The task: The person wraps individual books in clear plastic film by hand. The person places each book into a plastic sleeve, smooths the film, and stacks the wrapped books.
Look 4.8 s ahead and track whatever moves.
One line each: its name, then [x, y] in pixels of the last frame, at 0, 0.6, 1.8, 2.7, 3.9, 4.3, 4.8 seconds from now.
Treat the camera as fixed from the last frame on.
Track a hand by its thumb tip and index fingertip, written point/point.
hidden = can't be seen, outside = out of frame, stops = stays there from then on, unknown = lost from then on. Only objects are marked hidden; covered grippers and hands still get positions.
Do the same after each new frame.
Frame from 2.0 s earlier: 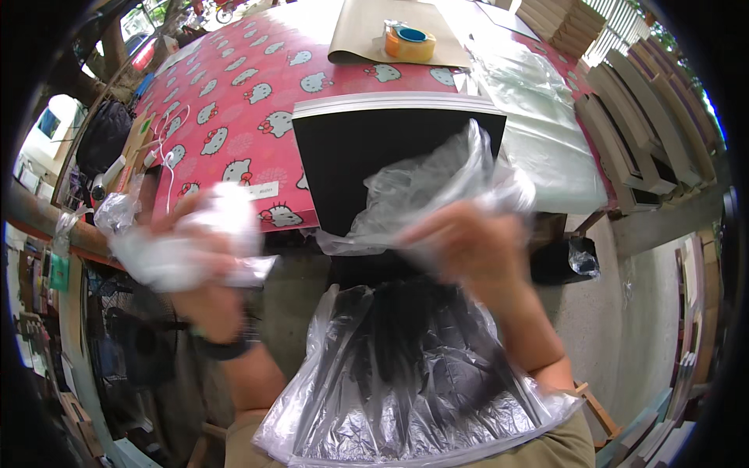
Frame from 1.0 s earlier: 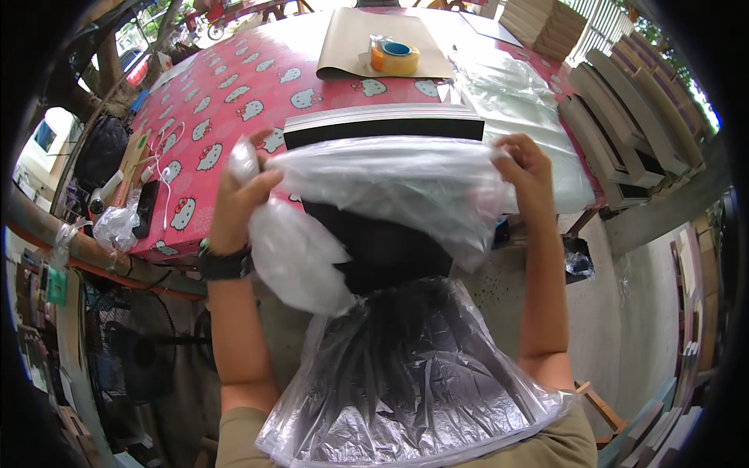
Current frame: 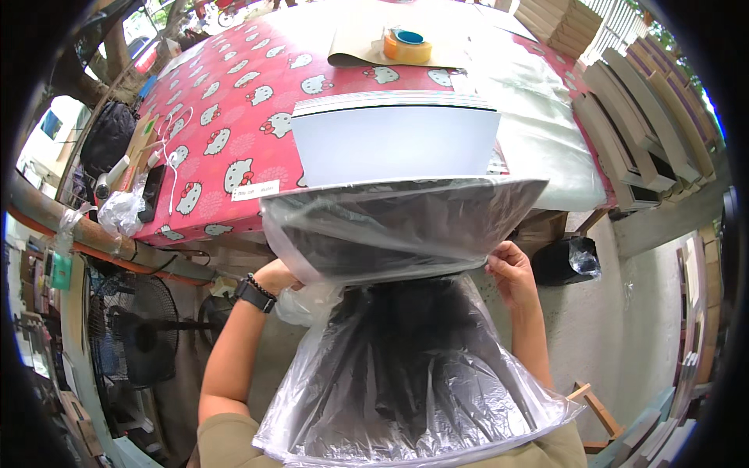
bunch of clear plastic sleeves: [307, 304] [314, 276] [322, 280] [349, 205] [256, 250] [284, 272] [295, 291]
clear plastic sleeve: [398, 230] [404, 289] [405, 386] [411, 366] stops
thin black-and-white book: [396, 234] [404, 289] [405, 386] [411, 366] stops
clear plastic sleeve: hidden hidden hidden [388, 210] [468, 219] [338, 310] [375, 277]
left hand: [315, 274]/[323, 263] [322, 278]/[328, 270] [330, 282]/[326, 275] [387, 200]/[390, 183] [202, 225]/[206, 211] [246, 251]/[287, 239] [229, 246]/[268, 240]
right hand: [494, 257]/[493, 250] [481, 269]/[479, 268] [479, 296]/[468, 282] [403, 207]/[405, 202] [549, 185]/[540, 187] [437, 364]/[426, 355] [470, 318]/[436, 293]

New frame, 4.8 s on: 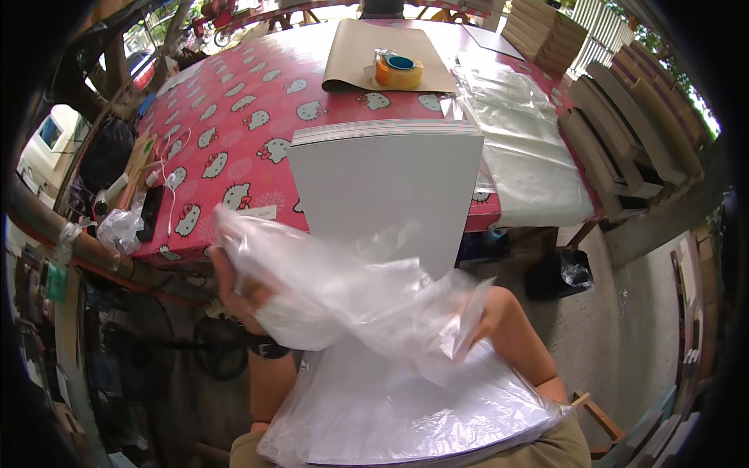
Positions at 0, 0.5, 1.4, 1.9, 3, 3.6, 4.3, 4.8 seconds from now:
bunch of clear plastic sleeves: [293, 314] [278, 304] [286, 284] [303, 286] [300, 302] [304, 319] [286, 319] [303, 285]
clear plastic sleeve: [369, 298] [394, 289] [399, 236] [388, 213] [393, 375] [400, 387] [405, 387] [415, 401]
thin black-and-white book: [386, 205] [386, 205] [392, 255] [388, 232] [393, 375] [405, 387] [410, 387] [415, 401]
left hand: [228, 271]/[265, 265] [239, 237]/[256, 214] [274, 218]/[286, 218] [296, 232]/[301, 239] [322, 302]/[323, 301] [320, 375]/[330, 346] [283, 332]/[295, 311] [335, 317]/[334, 307]
right hand: [462, 333]/[427, 311] [509, 287]/[485, 269] [493, 199]/[480, 194] [480, 229]/[474, 218] [475, 332]/[460, 325] [483, 344]/[463, 338] [507, 368]/[471, 341] [430, 321]/[419, 310]

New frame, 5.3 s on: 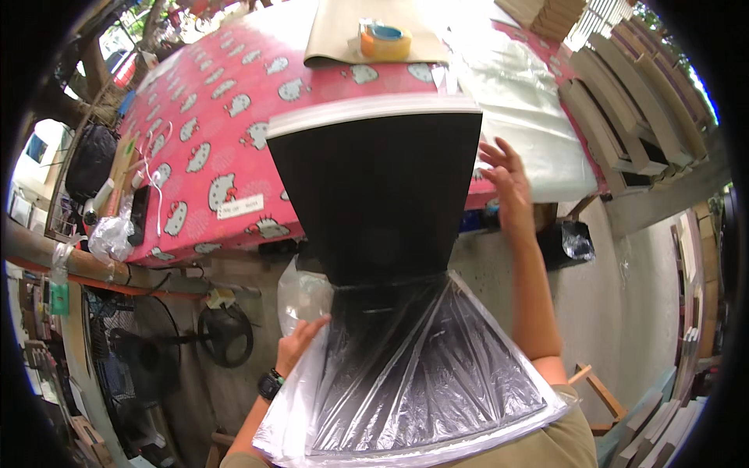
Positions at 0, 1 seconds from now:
clear plastic sleeve: [415, 374] [382, 191]
thin black-and-white book: [415, 374] [383, 194]
stack of unwrapped books: [380, 193] [632, 260]
stack of plastic-wrapped books: [407, 380] [377, 185]
left hand: [316, 337]/[323, 317] [338, 242]/[325, 241]
right hand: [495, 169]/[494, 146] [667, 293]/[684, 287]

